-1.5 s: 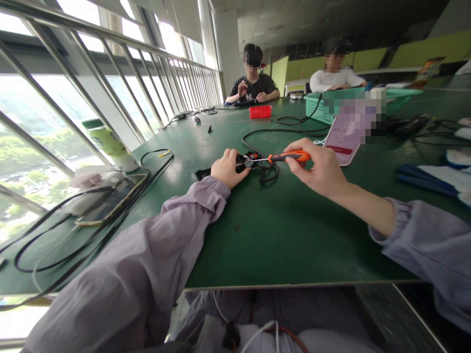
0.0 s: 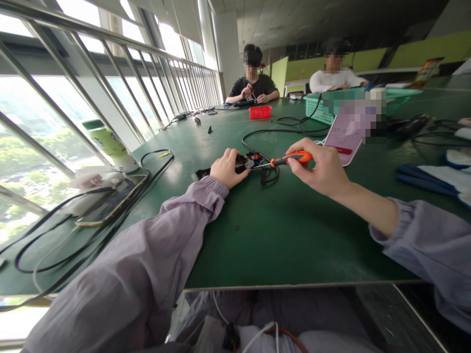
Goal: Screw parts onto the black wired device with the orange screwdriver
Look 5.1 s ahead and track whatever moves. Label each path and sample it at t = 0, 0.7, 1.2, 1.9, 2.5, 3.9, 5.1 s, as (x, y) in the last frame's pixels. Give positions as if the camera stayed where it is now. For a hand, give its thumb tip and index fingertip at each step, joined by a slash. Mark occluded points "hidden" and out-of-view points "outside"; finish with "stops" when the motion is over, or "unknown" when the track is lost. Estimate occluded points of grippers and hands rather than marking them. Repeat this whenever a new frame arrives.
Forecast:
orange screwdriver: (286, 160) (282, 159) (283, 159) (295, 146) (266, 171) (283, 160) (282, 161)
left hand: (248, 170)/(240, 158) (246, 172)/(243, 161) (246, 172)/(242, 161) (246, 172)/(242, 161) (243, 175)/(233, 167) stops
right hand: (290, 163)/(290, 161) (288, 164)/(286, 159) (288, 163)/(286, 159) (300, 154)/(296, 145) (274, 176)/(267, 168) (288, 163)/(285, 159) (289, 164)/(285, 161)

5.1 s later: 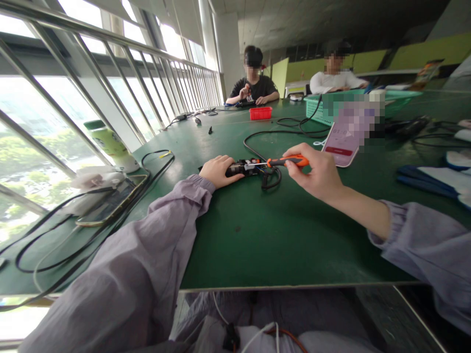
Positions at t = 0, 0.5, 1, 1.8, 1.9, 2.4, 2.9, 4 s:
orange screwdriver: (283, 162) (283, 160) (280, 163) (275, 172) stops
right hand: (289, 165)/(286, 162) (289, 163)/(286, 161) (286, 166)/(284, 163) (281, 174)/(278, 170) stops

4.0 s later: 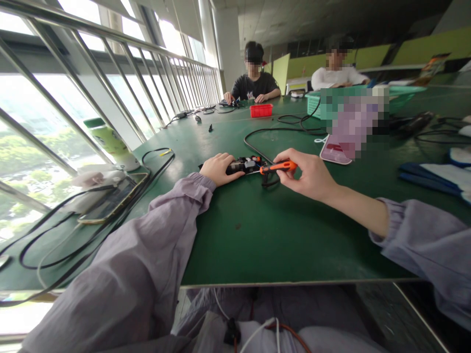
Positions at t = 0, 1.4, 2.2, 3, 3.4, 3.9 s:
orange screwdriver: (273, 168) (285, 159) stops
right hand: (281, 175)/(276, 167) (290, 161)/(287, 160) stops

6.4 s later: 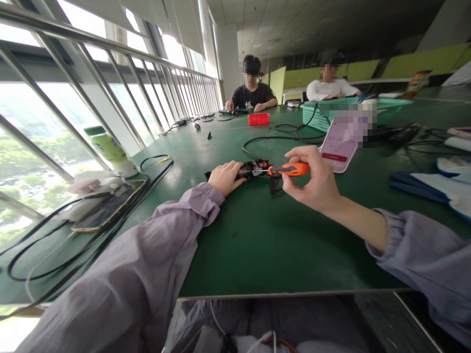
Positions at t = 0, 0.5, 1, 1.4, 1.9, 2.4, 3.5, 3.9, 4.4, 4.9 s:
right hand: (285, 177)/(285, 162) (281, 178)/(281, 167) (280, 173)/(283, 157) (286, 166)/(286, 157) (286, 170)/(287, 161) (284, 172)/(284, 161) (282, 174)/(282, 162) (281, 176)/(280, 163) (281, 176)/(279, 164) (280, 176)/(278, 169)

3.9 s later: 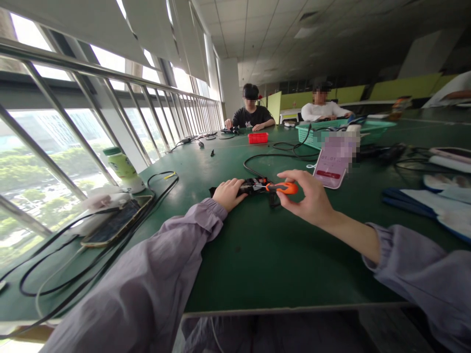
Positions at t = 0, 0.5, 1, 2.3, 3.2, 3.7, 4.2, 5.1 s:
orange screwdriver: (277, 187) (276, 187) (279, 192) (281, 195) (286, 189) (285, 189) (281, 181) (283, 189)
right hand: (280, 193)/(278, 181) (280, 193)/(277, 183) (279, 193)/(277, 187) (280, 197)/(278, 199) (287, 188)/(285, 192) (284, 189)/(282, 178) (284, 188)/(282, 173) (281, 190)/(280, 182)

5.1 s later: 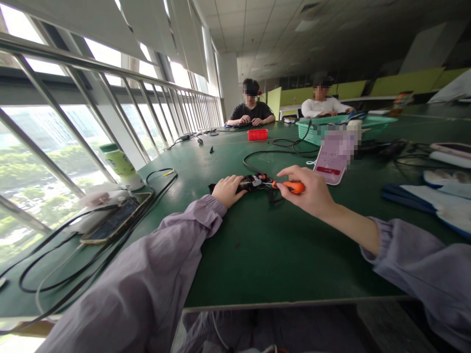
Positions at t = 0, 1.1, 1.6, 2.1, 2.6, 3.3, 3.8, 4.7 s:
orange screwdriver: (283, 185) (282, 185) (280, 180) (267, 207) (264, 208) (267, 197) (275, 180) (275, 185)
black wired device: (239, 183) (239, 184) (239, 183) (226, 184) (159, 181) (161, 175) (249, 187) (250, 187)
left hand: (246, 191)/(244, 179) (246, 191)/(244, 179) (246, 190)/(244, 179) (231, 192)/(225, 185) (170, 189)/(160, 182) (164, 177)/(163, 167) (256, 193)/(255, 182) (183, 193)/(194, 188)
right hand: (281, 186)/(279, 178) (280, 185)/(279, 176) (281, 185)/(279, 176) (268, 218)/(262, 213) (268, 222)/(260, 217) (270, 210)/(261, 206) (276, 192)/(269, 182) (276, 199)/(268, 186)

